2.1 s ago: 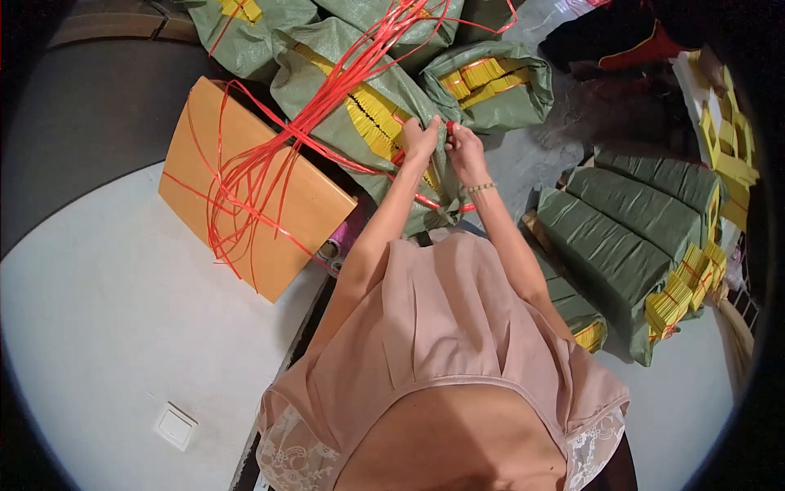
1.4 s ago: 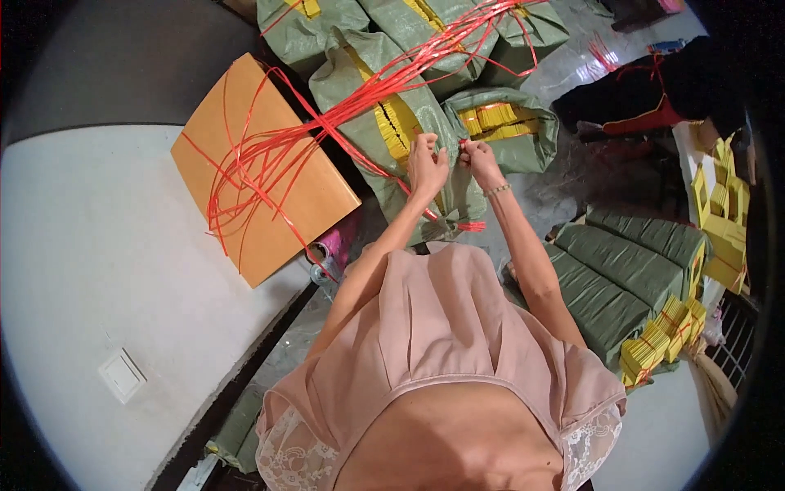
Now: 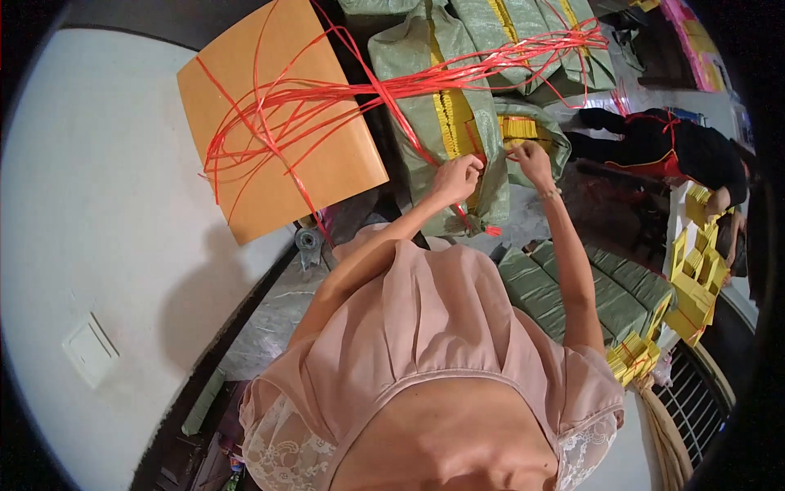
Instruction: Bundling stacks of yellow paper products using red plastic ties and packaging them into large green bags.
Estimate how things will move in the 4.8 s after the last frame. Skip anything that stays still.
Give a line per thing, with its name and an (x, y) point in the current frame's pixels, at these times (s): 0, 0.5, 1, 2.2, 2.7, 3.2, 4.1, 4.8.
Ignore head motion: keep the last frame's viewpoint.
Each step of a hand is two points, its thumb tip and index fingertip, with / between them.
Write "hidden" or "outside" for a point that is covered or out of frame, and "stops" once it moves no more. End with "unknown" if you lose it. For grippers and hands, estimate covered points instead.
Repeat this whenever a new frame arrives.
red plastic tie strands: (481, 158) (519, 151) (533, 154) (585, 228) (621, 323) (510, 229) (348, 162) (414, 182)
left hand: (474, 172)/(477, 164) (503, 171)/(503, 162) (518, 186)/(513, 166) (539, 208)/(536, 197) (556, 240)/(552, 237) (434, 29)/(442, 67) (208, 129)/(188, 138) (424, 144)/(425, 140)
right hand: (512, 145)/(520, 152) (537, 150)/(529, 163) (562, 157)/(555, 152) (627, 266)/(637, 221) (665, 444)/(678, 430) unknown

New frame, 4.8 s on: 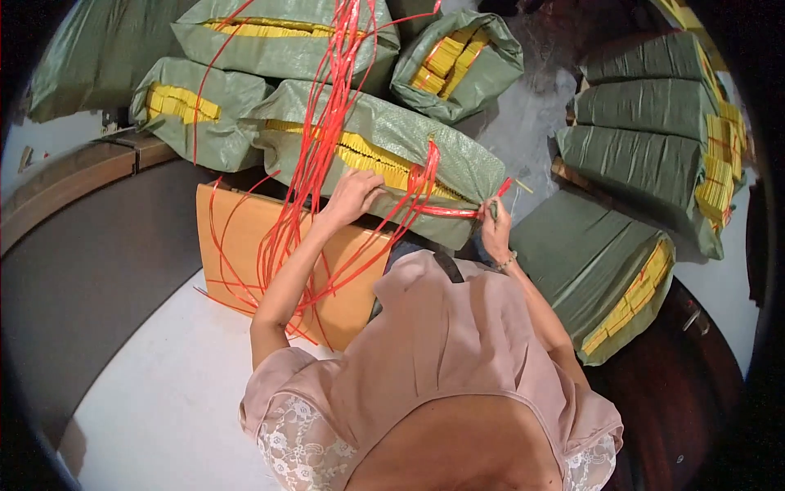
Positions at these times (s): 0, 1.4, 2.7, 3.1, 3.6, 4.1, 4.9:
red plastic tie strands: (386, 227) (386, 227) (386, 227) (423, 209) (392, 200) (410, 222) (383, 250)
large green woven bag of yellow paper: (378, 160) (376, 158) (391, 165) (396, 169) (390, 157) (392, 168) (386, 168)
left hand: (380, 192)/(378, 188) (376, 176)/(365, 195) (413, 162)/(397, 177) (425, 239)/(420, 233) (421, 180)/(423, 185) (413, 189)/(395, 184) (412, 174)/(407, 177)
right hand: (484, 205)/(483, 208) (444, 157)/(454, 162) (456, 176)/(464, 165) (439, 170)/(439, 155) (439, 179)/(443, 179) (426, 218)/(420, 216) (385, 245)/(396, 254)

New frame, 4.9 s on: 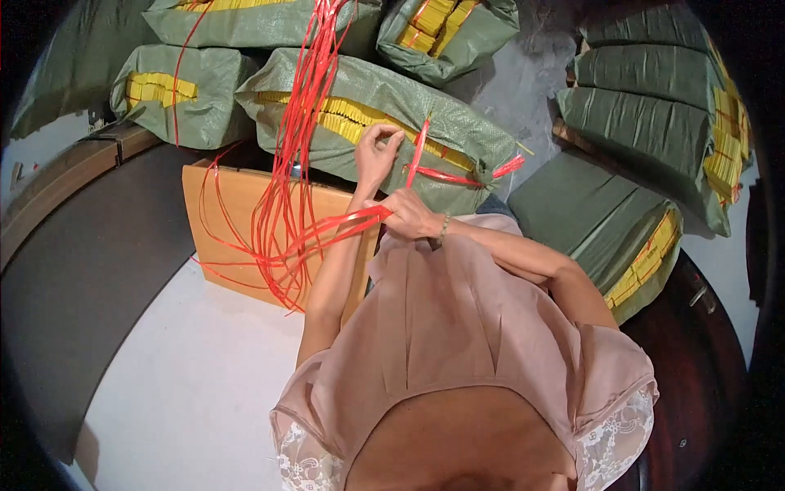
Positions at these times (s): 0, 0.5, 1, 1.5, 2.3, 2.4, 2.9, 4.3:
red plastic tie strands: (374, 215) (384, 216) (385, 221) (384, 226) (392, 227) (390, 228) (368, 161) (403, 70)
left hand: (402, 134)/(397, 137) (401, 155)/(406, 169) (401, 157)/(407, 173) (397, 163)/(404, 177) (400, 165)/(406, 177) (397, 163)/(404, 175) (378, 153)/(393, 159) (418, 159)/(416, 154)
right hand: (374, 209)/(388, 219) (403, 217)/(398, 209) (442, 147)/(441, 141) (432, 156)/(435, 153) (400, 135)/(404, 126) (401, 135)/(403, 124) (417, 120)/(416, 120) (446, 65)/(443, 83)

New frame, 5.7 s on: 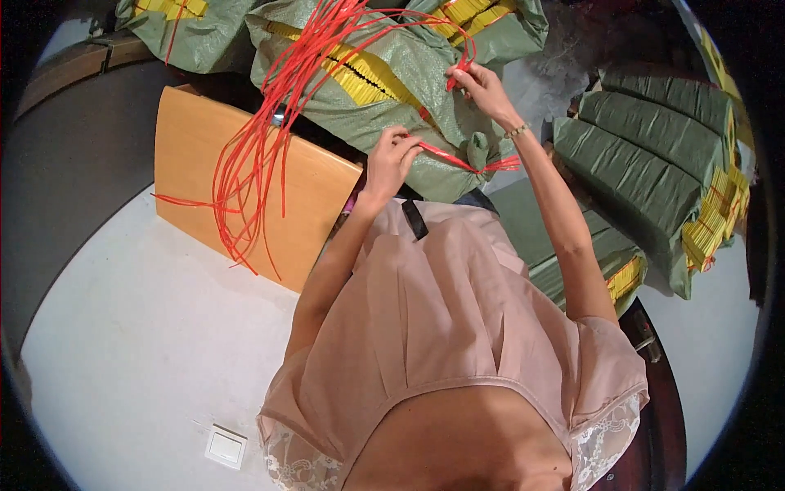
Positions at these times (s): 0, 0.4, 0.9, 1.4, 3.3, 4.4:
red plastic tie strands: (456, 31) (452, 28) (464, 34) (450, 32) (441, 40) (436, 38)
left hand: (423, 153)/(419, 146) (430, 137)/(428, 144) (422, 129)/(422, 135) stops
right hand: (458, 69)/(450, 71) (458, 67)/(455, 74) (475, 59)/(467, 68) (449, 60)/(445, 67) (455, 61)/(455, 64) (452, 52)/(448, 58)

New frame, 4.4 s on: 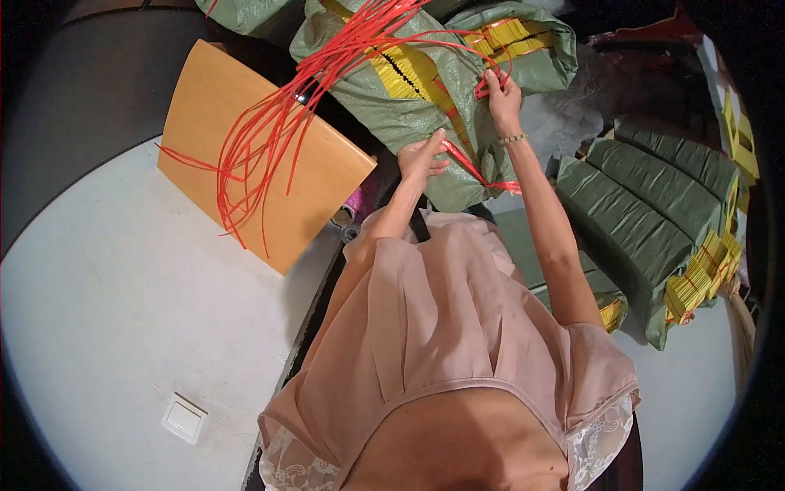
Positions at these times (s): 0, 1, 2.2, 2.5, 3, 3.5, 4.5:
left hand: (442, 133)/(441, 143) (442, 134)/(440, 143) (442, 134)/(442, 144) (443, 134)/(442, 144) (446, 138)/(443, 144) (446, 136)/(444, 143) (436, 104)/(425, 107)

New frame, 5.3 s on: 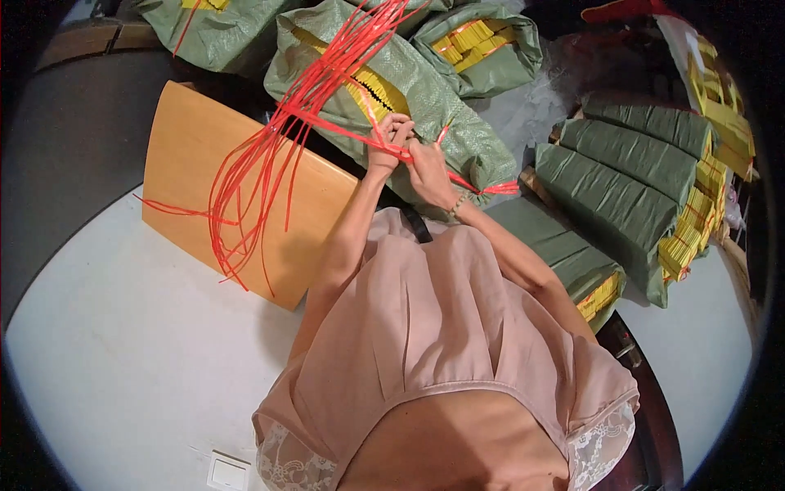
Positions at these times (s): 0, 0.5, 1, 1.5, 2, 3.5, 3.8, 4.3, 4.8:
red plastic tie strands: (374, 142) (382, 160) (434, 127) (437, 131) (435, 129) (422, 155) (422, 153) (424, 156) (420, 164)
left hand: (413, 127)/(410, 122) (396, 135)/(398, 132) (428, 162)/(437, 159) (434, 168)/(434, 150) (436, 165)/(438, 155) (394, 154)/(405, 161) (386, 159)/(399, 167) (408, 184)/(417, 192) (410, 199)/(415, 206)
right hand: (409, 157)/(410, 146) (404, 171)/(401, 163) (437, 137)/(436, 145) (446, 133)/(442, 137) (437, 140)/(432, 146) (441, 174)/(445, 166) (439, 168)/(444, 168) (439, 173)/(443, 172) (423, 164)/(414, 183)

